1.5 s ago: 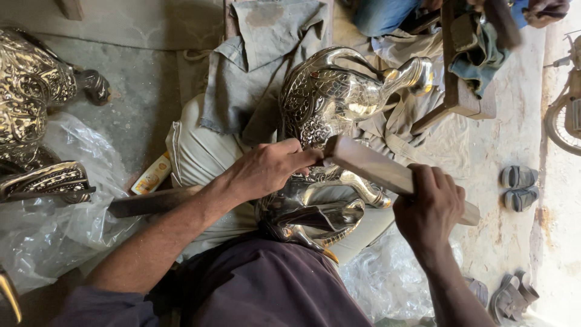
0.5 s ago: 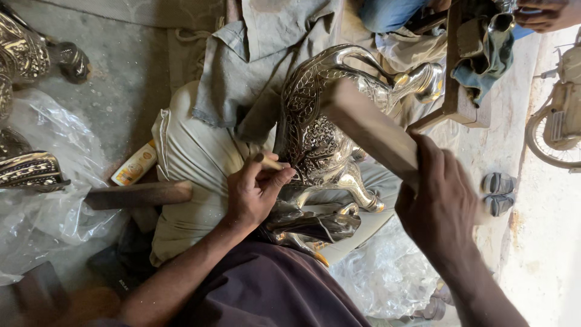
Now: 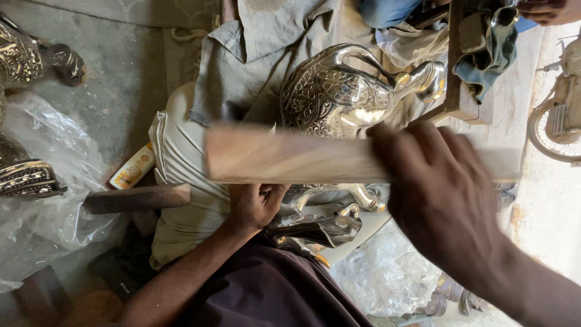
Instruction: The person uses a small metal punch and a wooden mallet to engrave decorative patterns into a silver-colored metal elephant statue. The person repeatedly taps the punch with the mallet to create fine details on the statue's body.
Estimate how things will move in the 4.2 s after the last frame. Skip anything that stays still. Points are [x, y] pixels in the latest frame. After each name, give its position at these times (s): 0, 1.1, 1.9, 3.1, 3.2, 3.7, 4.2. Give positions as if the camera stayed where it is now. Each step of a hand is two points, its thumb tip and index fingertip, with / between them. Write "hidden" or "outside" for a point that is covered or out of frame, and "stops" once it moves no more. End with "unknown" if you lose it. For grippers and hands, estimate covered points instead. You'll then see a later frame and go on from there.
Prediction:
wooden mallet stick: [363, 160] [368, 175] [362, 180] [379, 179] [396, 190] [443, 205] [366, 186]
small metal punch: hidden hidden hidden [210, 169] [206, 174] [311, 180] [321, 187]
left hand: [287, 181]/[276, 171] [292, 187]/[279, 173] [290, 187]/[278, 173] [232, 178]/[216, 162] [226, 178]/[211, 168] [316, 193]/[321, 172] [306, 197]/[328, 177]
right hand: [399, 155]/[384, 135] [403, 170]/[392, 149] [383, 167]/[379, 153] [383, 194]/[396, 183] [376, 211]/[390, 214] [387, 220]/[405, 217] [364, 214]/[381, 207]

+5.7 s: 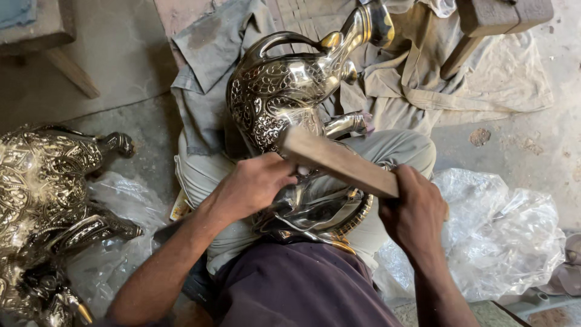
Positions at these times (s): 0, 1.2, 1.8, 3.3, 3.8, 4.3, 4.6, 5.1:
wooden mallet stick: [361, 173] [269, 151] [282, 162] [252, 156] [301, 153] [293, 155] [284, 143] [283, 140]
small metal punch: [300, 172] [261, 180] hidden hidden hidden hidden [258, 174] [268, 171]
left hand: [295, 182]/[296, 168] [276, 184]/[254, 164] [275, 185]/[265, 175] [264, 186]/[254, 176] [268, 187]/[260, 177] [266, 188]/[258, 179] [268, 187]/[259, 174] [272, 185]/[268, 170]
right hand: [382, 190]/[394, 183] [325, 146]/[312, 132] [340, 155]/[324, 144] [317, 147]/[295, 135] [330, 146]/[310, 138] [327, 152]/[305, 135] [324, 149]/[311, 135] [330, 159]/[312, 141]

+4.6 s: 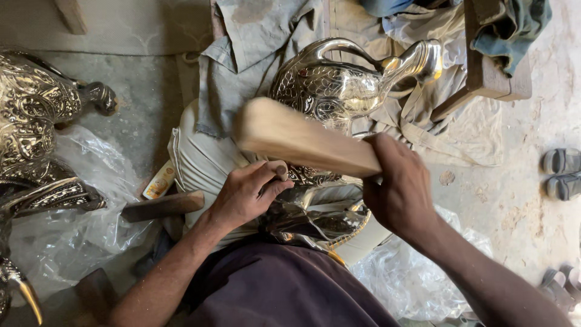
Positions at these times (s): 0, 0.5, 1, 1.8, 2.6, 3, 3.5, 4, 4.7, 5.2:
wooden mallet stick: [331, 150] [331, 147] [336, 159] [339, 165] [350, 172] [444, 165] [414, 142] [309, 144] [291, 128] [316, 154]
small metal punch: [281, 172] [290, 171] [291, 170] hidden hidden [224, 159] [276, 163] [276, 170] [268, 168] [272, 174]
left hand: [288, 188]/[283, 172] [291, 187]/[290, 170] [292, 187]/[295, 168] [294, 191]/[298, 170] [294, 184]/[304, 167] [239, 168]/[228, 155] [287, 180]/[278, 165] [285, 182]/[277, 170] [281, 179]/[273, 172] [284, 184]/[274, 176]
right hand: [371, 167]/[364, 151] [374, 179]/[365, 157] [371, 171]/[369, 162] [368, 182]/[365, 172] [372, 185]/[375, 173] [396, 200]/[412, 196] [377, 189]/[395, 184] [356, 162]/[356, 149] [344, 171]/[341, 137] [356, 165]/[349, 147]

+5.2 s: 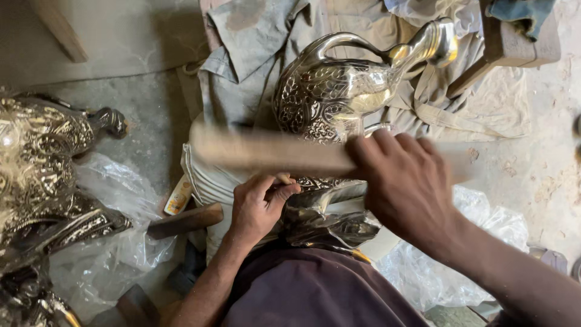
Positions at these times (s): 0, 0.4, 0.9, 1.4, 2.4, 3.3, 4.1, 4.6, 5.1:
wooden mallet stick: [329, 157] [304, 144] [361, 163] [370, 172] [369, 127] [431, 187] [433, 202] [414, 216] [416, 207]
small metal punch: [286, 180] [282, 180] hidden hidden [271, 167] [339, 185] [345, 180] [337, 178] [331, 175]
left hand: [299, 189]/[288, 182] [298, 189]/[284, 166] [297, 192]/[291, 177] [300, 193]/[293, 181] [287, 179]/[279, 169] [330, 193]/[340, 174] [332, 188]/[345, 172] [323, 186]/[348, 172] [330, 188]/[333, 173]
right hand: [372, 164]/[363, 147] [376, 157]/[369, 136] [378, 169]/[367, 147] [379, 173]/[375, 154] [411, 166]/[419, 139] [407, 207]/[424, 200] [421, 217]/[434, 203] [414, 224]/[428, 208] [422, 218]/[427, 204]

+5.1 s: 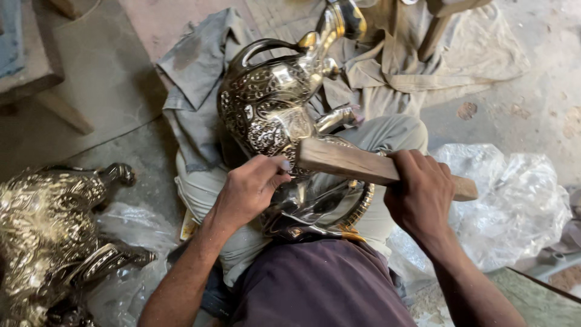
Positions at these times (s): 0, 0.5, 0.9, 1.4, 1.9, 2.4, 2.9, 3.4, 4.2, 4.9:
wooden mallet stick: [386, 171] [372, 136] [369, 138] [369, 150] [375, 164] [391, 146] [355, 143] [356, 137] [379, 162] [409, 143]
small metal punch: [284, 166] [273, 180] [274, 177] [278, 177] [274, 178] [263, 177] [268, 179] [277, 175] [279, 174] [303, 174]
left hand: [289, 178]/[285, 164] [283, 185]/[273, 174] [281, 185]/[274, 169] [281, 187]/[276, 170] [280, 187]/[281, 169] [274, 187]/[265, 175] [278, 188]/[269, 170] [286, 187]/[279, 168] [285, 186]/[280, 163] [287, 183]/[296, 172]
right hand: [396, 180]/[394, 165] [383, 147]/[380, 129] [383, 160]/[377, 139] [386, 161]/[379, 141] [385, 167]/[373, 150] [394, 141]/[390, 136] [370, 152]/[364, 137] [368, 150]/[365, 142] [383, 166]/[376, 145] [388, 162]/[396, 148]

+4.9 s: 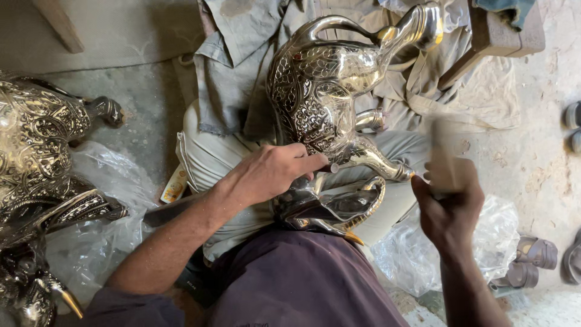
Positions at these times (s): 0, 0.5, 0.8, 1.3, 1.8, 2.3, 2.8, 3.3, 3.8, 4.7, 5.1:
wooden mallet stick: [445, 165] [410, 161] [437, 112] [403, 139] [401, 147] [414, 161] [297, 121] [313, 106] [312, 109] [321, 121] [322, 136]
small metal punch: [329, 167] [290, 155] [293, 153] [297, 153] [302, 158] [273, 145] [258, 159] [254, 158] [255, 159] [264, 157] hidden
left hand: [308, 171]/[323, 163] [297, 168]/[293, 153] [298, 167]/[293, 148] [298, 166]/[298, 148] [294, 166]/[304, 152] [288, 156]/[282, 150] [273, 164]/[266, 158] [267, 162]/[261, 157] [270, 161]/[264, 158] [279, 161]/[270, 162] [273, 158]/[265, 154]
right hand: [417, 178]/[431, 167] [422, 175]/[428, 163] [398, 158]/[402, 146] [409, 153]/[409, 140] [412, 160]/[421, 149] [422, 167]/[426, 141] [314, 118]/[304, 94] [302, 115]/[289, 86] [298, 115]/[296, 95] [344, 114]/[334, 105] [371, 119]/[361, 112]

